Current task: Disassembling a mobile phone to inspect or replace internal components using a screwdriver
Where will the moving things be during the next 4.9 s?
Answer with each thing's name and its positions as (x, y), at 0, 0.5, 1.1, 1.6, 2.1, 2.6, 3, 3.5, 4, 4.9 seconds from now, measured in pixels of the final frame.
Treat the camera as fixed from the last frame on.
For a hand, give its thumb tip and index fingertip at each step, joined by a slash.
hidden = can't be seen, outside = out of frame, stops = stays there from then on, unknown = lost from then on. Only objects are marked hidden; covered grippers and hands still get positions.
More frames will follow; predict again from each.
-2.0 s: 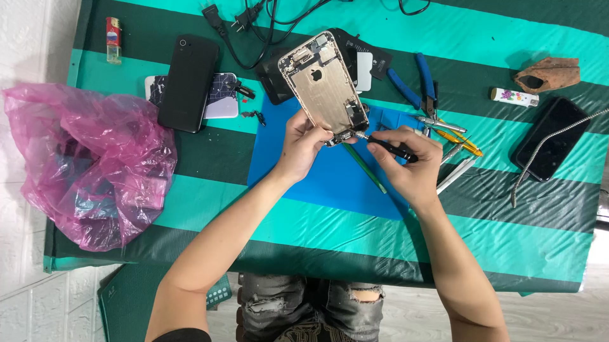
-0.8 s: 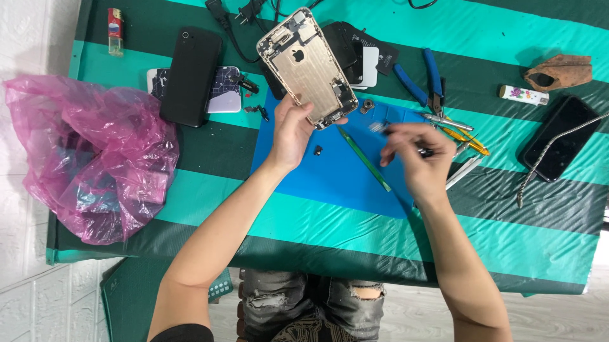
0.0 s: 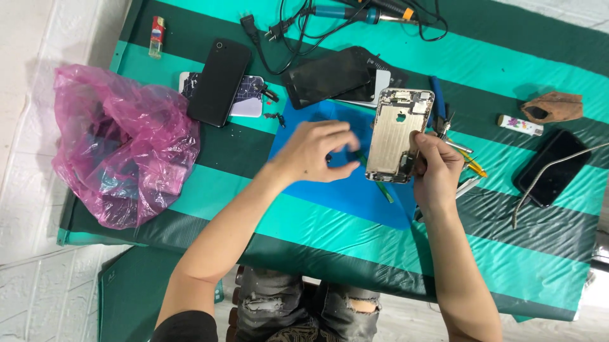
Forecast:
gold phone housing: (399, 136) (405, 130) (407, 131) (400, 133) (373, 146) (372, 152) (371, 146) stops
black precision screwdriver: (444, 128) (449, 130) (450, 129) (429, 136) (408, 143) stops
small black phone component: (328, 158) (322, 153) (299, 130) (279, 109) stops
left hand: (358, 164)/(349, 155) (325, 159)/(324, 156) (320, 129)/(329, 133) (319, 121)/(331, 116) (350, 132)/(361, 106) (352, 134)/(364, 114) (352, 127)/(361, 111) (347, 126)/(352, 126) (343, 127)/(350, 117) (343, 127)/(350, 116)
right hand: (420, 135)/(416, 139) (425, 133)/(422, 137) (429, 136)/(425, 141) (422, 138)/(420, 144) (385, 157)/(385, 152) (376, 170)/(383, 161) (376, 164)/(381, 158) (374, 160)/(378, 152) stops

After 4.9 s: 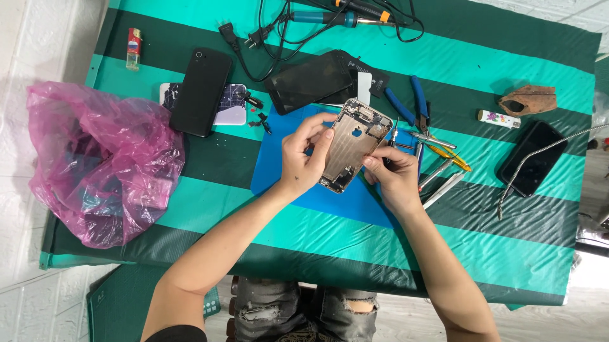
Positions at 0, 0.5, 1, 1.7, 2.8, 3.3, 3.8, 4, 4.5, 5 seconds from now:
gold phone housing: (354, 145) (353, 146) (354, 145) (356, 151) (356, 155) (356, 153) (354, 148) (339, 139) (345, 157) (331, 168)
black precision screwdriver: (391, 145) (392, 145) (393, 145) (393, 146) (392, 157) (392, 154) (392, 146) (386, 149) (398, 148) (402, 153)
left hand: (327, 130)/(334, 119) (325, 132)/(336, 113) (326, 132)/(336, 111) (326, 138)/(336, 120) (328, 141)/(341, 121) (329, 139)/(340, 118) (329, 134)/(338, 111) (314, 122)/(323, 99) (333, 137)/(347, 114) (338, 149)/(334, 146)
right hand: (363, 159)/(363, 153) (363, 158)/(363, 152) (363, 159)/(363, 153) (365, 163)/(365, 161) (367, 169)/(368, 168) (366, 168)/(367, 166) (371, 158)/(369, 167) (367, 153)/(363, 162) (366, 165)/(380, 161) (392, 147)/(389, 136)

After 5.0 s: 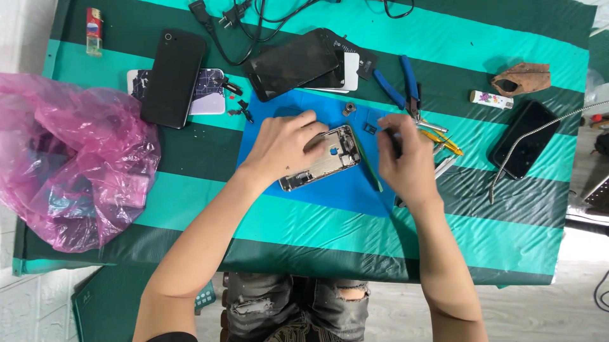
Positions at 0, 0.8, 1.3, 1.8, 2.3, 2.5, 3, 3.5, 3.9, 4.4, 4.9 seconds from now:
gold phone housing: (319, 159) (308, 169) stops
black precision screwdriver: (393, 142) (357, 154) (357, 154) (357, 154) (351, 155) (350, 154) (349, 155) (353, 155) stops
left hand: (326, 139)/(321, 136) (314, 139)/(320, 132) (313, 138)/(313, 138) (315, 138)/(315, 137) (317, 137)/(322, 132) (313, 136)/(321, 135) stops
right hand: (382, 135)/(379, 123) (343, 143)/(344, 140) (342, 142)/(343, 140) (342, 143)/(344, 139) (343, 148)/(342, 142) (342, 147)/(341, 141) (342, 148)/(342, 144) (344, 144)/(338, 138) (348, 149)/(340, 137) (345, 141)/(349, 133) (342, 145)/(346, 131)

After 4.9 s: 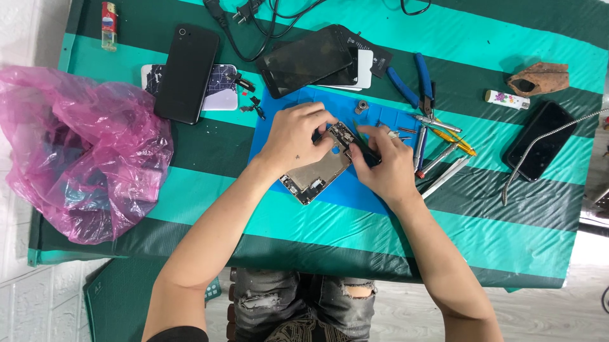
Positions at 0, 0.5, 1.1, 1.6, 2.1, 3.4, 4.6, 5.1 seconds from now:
gold phone housing: (317, 164) (317, 164) (321, 167) (324, 166) (326, 165) (333, 156) (354, 144) (353, 156)
black precision screwdriver: (368, 153) (368, 153) (369, 156) (376, 152) (384, 149) (369, 130) (385, 123) (389, 126)
left hand: (324, 132)/(330, 131) (326, 131)/(332, 130) (341, 139)/(343, 141) (347, 134)/(342, 135) (344, 134)/(345, 130) (314, 134)/(316, 106) (338, 126)/(342, 102) (341, 131)/(347, 108)
right hand: (354, 143)/(358, 129) (353, 142)/(358, 129) (365, 148)/(358, 126) (360, 146)/(368, 139) (368, 142)/(375, 138) (370, 132)/(363, 125) (389, 124)/(381, 120) (396, 122)/(392, 108)

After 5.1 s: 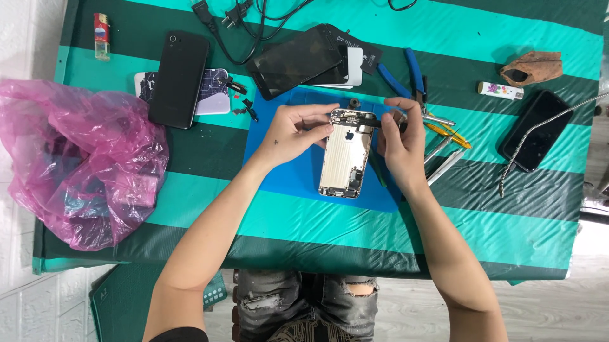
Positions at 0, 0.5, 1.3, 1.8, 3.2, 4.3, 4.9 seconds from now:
gold phone housing: (346, 154) (344, 158) (344, 158) (344, 158) (326, 152) stops
black precision screwdriver: (381, 123) (382, 124) (383, 124) (386, 124) (428, 116) (407, 140) (410, 138)
left hand: (333, 129)/(338, 106) (334, 134)/(340, 109) (333, 133)/(340, 109) (333, 133)/(341, 111) (308, 117)/(323, 106) (309, 120)/(324, 110) (310, 121)/(325, 111)
right hand: (388, 118)/(383, 105) (386, 119)/(385, 103) (385, 118)/(385, 104) (381, 127)/(386, 101) (433, 107)/(427, 100) (402, 132)/(389, 116) (405, 139)/(387, 112)

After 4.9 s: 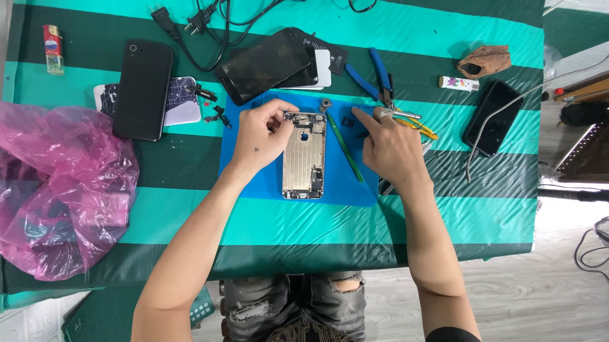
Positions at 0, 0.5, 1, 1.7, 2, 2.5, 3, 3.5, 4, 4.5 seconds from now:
gold phone housing: (304, 156) (311, 157) (317, 156) (318, 160) (317, 159) (317, 159) (316, 160) (317, 159) (314, 153) (322, 151)
black precision screwdriver: (381, 134) (383, 132) (354, 144) (344, 145) (344, 144) (345, 143) (345, 142) (347, 141) (363, 135) (369, 124)
left hand: (283, 125)/(298, 113) (294, 127)/(307, 108) (299, 134)/(310, 108) (303, 135)/(315, 111) (304, 135)/(316, 111) (305, 135)/(316, 110) (304, 135)/(316, 110) (308, 144)/(318, 108) (307, 132)/(313, 102) (310, 132)/(311, 100)
right hand: (376, 136)/(358, 111) (378, 127)/(368, 107) (336, 139)/(333, 130) (331, 141)/(333, 136) (330, 140)/(332, 136) (330, 138)/(331, 135) (329, 139)/(330, 135) (331, 139)/(334, 133) (344, 133)/(351, 126) (355, 123)/(357, 118)

